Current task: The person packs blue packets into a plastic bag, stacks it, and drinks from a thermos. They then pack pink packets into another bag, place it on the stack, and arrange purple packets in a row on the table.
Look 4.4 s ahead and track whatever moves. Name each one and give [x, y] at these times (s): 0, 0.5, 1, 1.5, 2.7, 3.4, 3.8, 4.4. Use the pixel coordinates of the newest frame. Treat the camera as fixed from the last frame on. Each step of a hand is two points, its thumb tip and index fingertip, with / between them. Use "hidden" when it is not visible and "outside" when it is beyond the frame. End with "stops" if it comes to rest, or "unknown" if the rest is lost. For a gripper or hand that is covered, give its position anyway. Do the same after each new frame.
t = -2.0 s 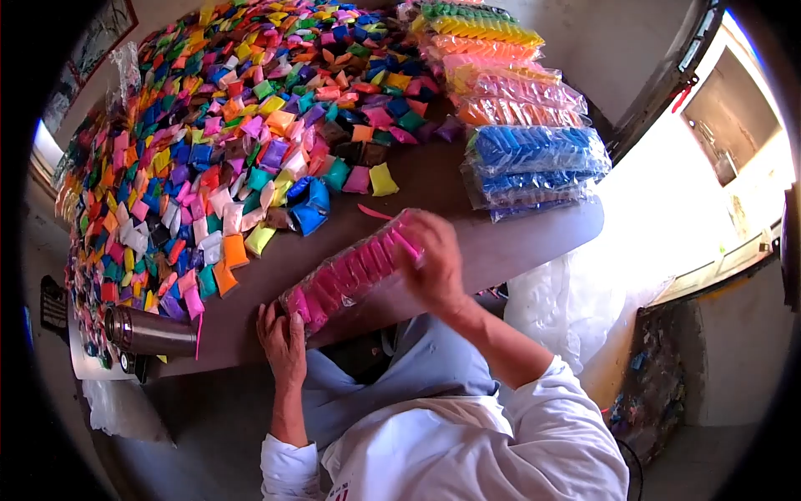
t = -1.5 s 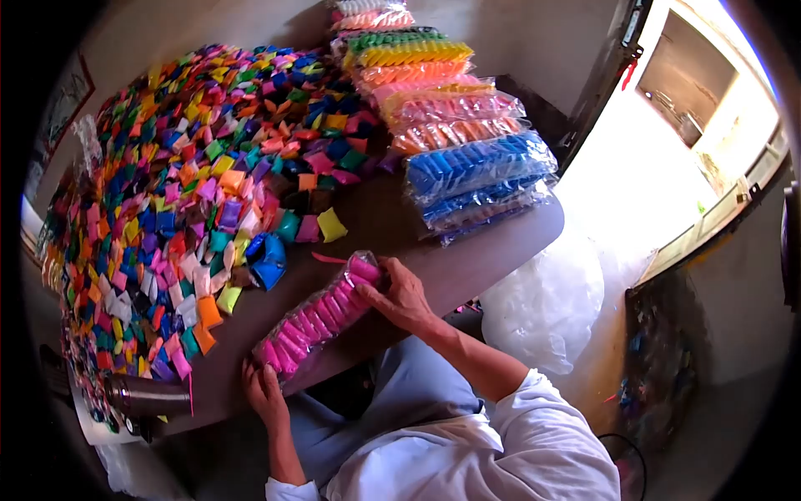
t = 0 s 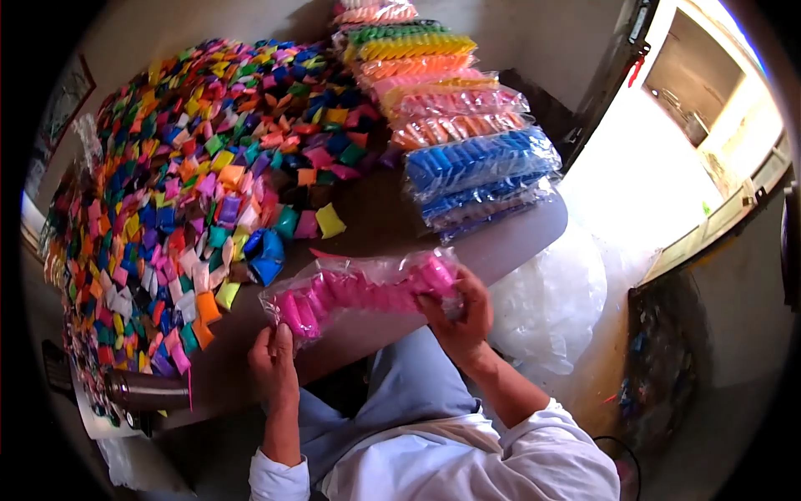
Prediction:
clear bag of pink packets: [363, 292] [483, 131] [460, 141] [461, 141] [474, 125] stops
left hand: [284, 326]/[286, 324] [420, 127]/[410, 164] [405, 134]/[400, 165] [296, 265]/[305, 274] [316, 317]/[315, 316] [316, 319]/[314, 317] [317, 321]/[314, 322] [232, 345]/[226, 348]
right hand: [422, 296]/[455, 278] [570, 129]/[589, 121] [545, 117]/[557, 113] [481, 145]/[494, 121] [349, 312]/[348, 295] unknown

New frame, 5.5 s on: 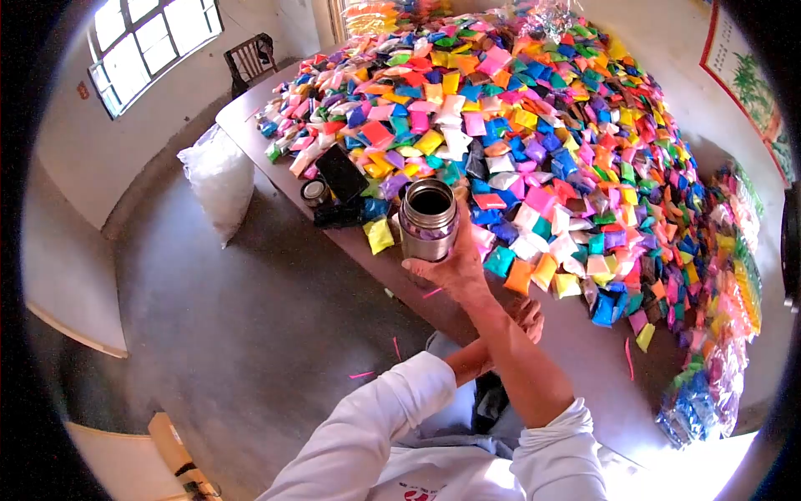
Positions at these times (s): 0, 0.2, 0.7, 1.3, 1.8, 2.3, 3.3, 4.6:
stainless steel thermos: [428, 223] [422, 222] [497, 326] [594, 464] [629, 460] [670, 458] [716, 448] [723, 438]
left hand: [533, 334]/[537, 318] [535, 331]/[539, 317] [537, 330]/[532, 321] [533, 326]/[533, 308] [535, 323]/[537, 312] [533, 322]/[533, 320] [531, 320]/[530, 319] [522, 313]/[527, 309]
right hand: [406, 266]/[447, 206] [401, 265]/[438, 210] [476, 370]/[536, 272] [618, 466]/[669, 428] [658, 472]/[688, 450] [701, 469]/[728, 449] unknown

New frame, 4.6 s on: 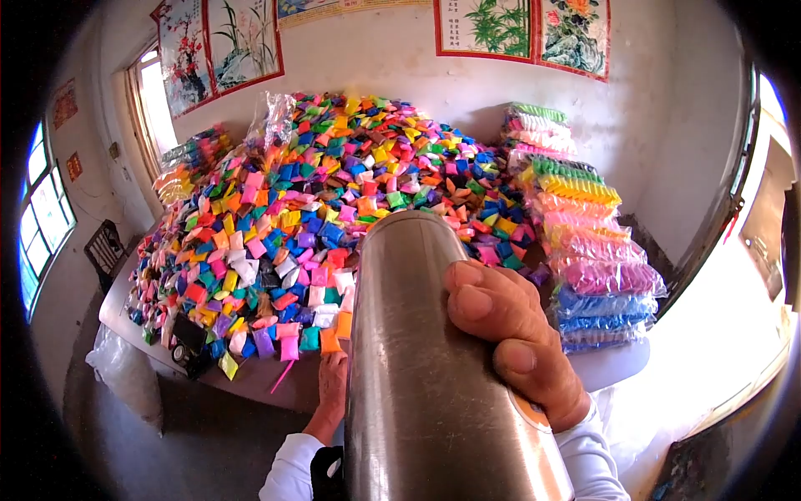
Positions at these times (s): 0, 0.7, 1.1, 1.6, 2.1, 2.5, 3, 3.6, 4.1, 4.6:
stainless steel thermos: [432, 369] [416, 370] [403, 370] [391, 372] [364, 393] [346, 394] [230, 318] [231, 333] [236, 348] [236, 348]
left hand: [345, 365]/[348, 360] [355, 363]/[349, 367] [356, 363]/[350, 367] [355, 363]/[350, 368] [351, 367]/[348, 366] [360, 378]/[342, 354] [356, 367]/[354, 364] stops
right hand: [445, 371]/[476, 338] [426, 371]/[452, 336] [412, 375]/[440, 338] [398, 377]/[418, 340] [360, 399]/[360, 369] [302, 382]/[298, 316] [225, 360]/[231, 309] [226, 368]/[233, 326] [424, 381]/[427, 358] [584, 370]/[599, 362]

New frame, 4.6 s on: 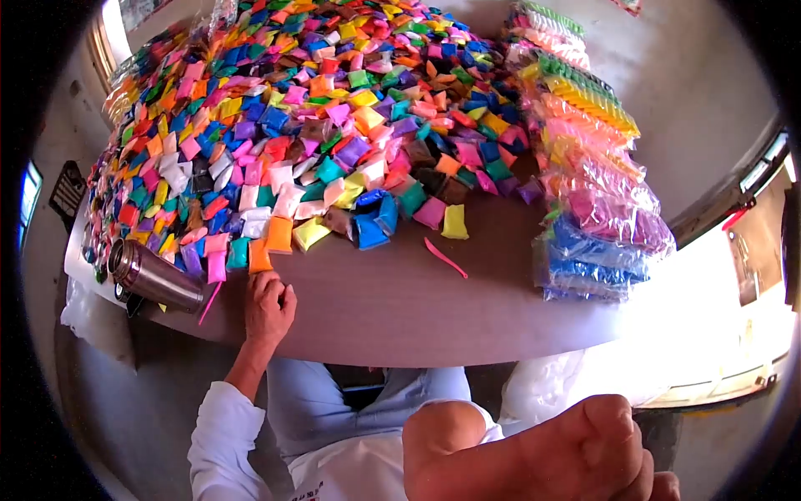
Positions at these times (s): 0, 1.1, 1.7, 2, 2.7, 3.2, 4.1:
left hand: [289, 290]/[282, 290] [385, 321]/[377, 325] [649, 405]/[639, 401] [651, 380]/[642, 370] [359, 248]/[366, 263] [350, 260]/[360, 274] [352, 264]/[363, 276]
right hand: [601, 403]/[628, 398] [464, 302]/[464, 293] [469, 305]/[466, 294] [467, 305]/[466, 294] [462, 304]/[461, 294] [510, 182]/[523, 167] [522, 190]/[531, 183]

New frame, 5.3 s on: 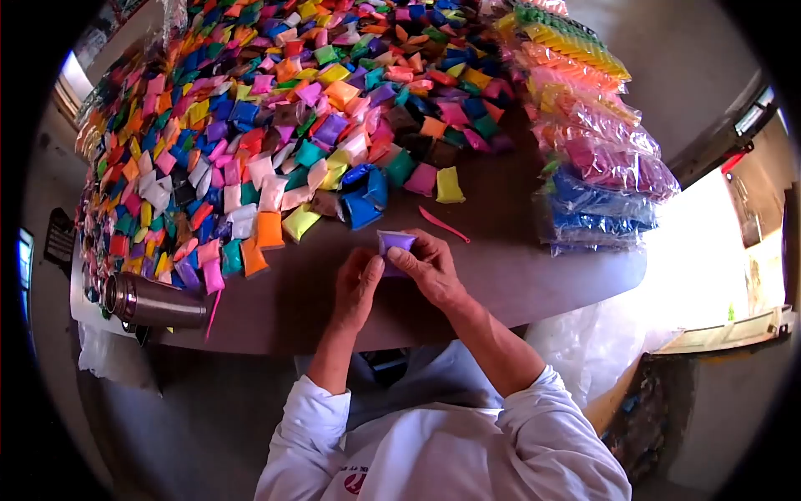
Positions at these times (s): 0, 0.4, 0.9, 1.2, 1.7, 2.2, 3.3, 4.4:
small purple packet: [396, 250] [397, 249] [406, 252] [406, 255] [414, 246] [276, 289] [251, 297] [251, 297]
left hand: [376, 257]/[382, 256] [394, 265]/[389, 261] [393, 270]/[391, 266] [394, 272]/[391, 269] [390, 269]/[392, 268] [416, 283]/[413, 270] [410, 277]/[403, 276] [409, 276]/[403, 273]
right hand: [392, 252]/[388, 241] [396, 246]/[390, 241] [394, 243]/[396, 256] [399, 247]/[399, 261] [410, 238]/[407, 246] [268, 294]/[273, 279] [185, 274]/[174, 257] [183, 272]/[174, 256]

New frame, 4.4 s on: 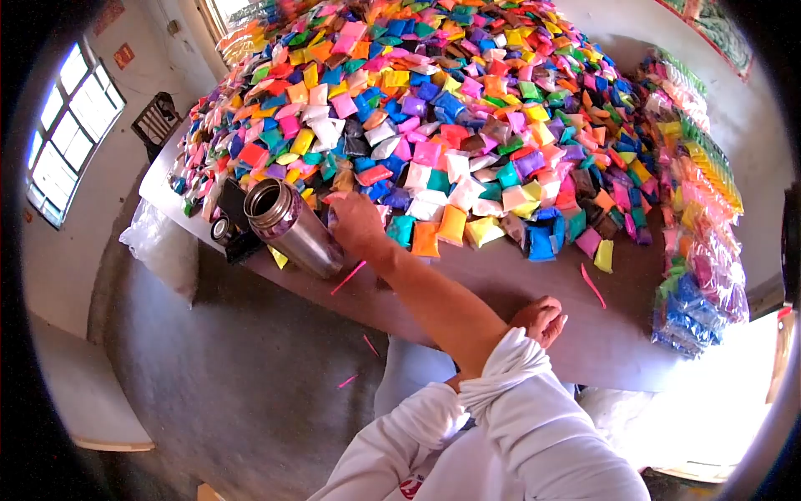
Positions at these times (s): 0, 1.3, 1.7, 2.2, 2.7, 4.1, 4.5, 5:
small purple packet: [334, 217] [563, 305] stops
right hand: [338, 219]/[332, 199] [569, 303]/[563, 302] [569, 302]/[562, 299] [565, 304]/[559, 301] [570, 297]/[556, 303] [563, 300]/[560, 297] [570, 297]/[565, 289] [571, 295]/[566, 287]

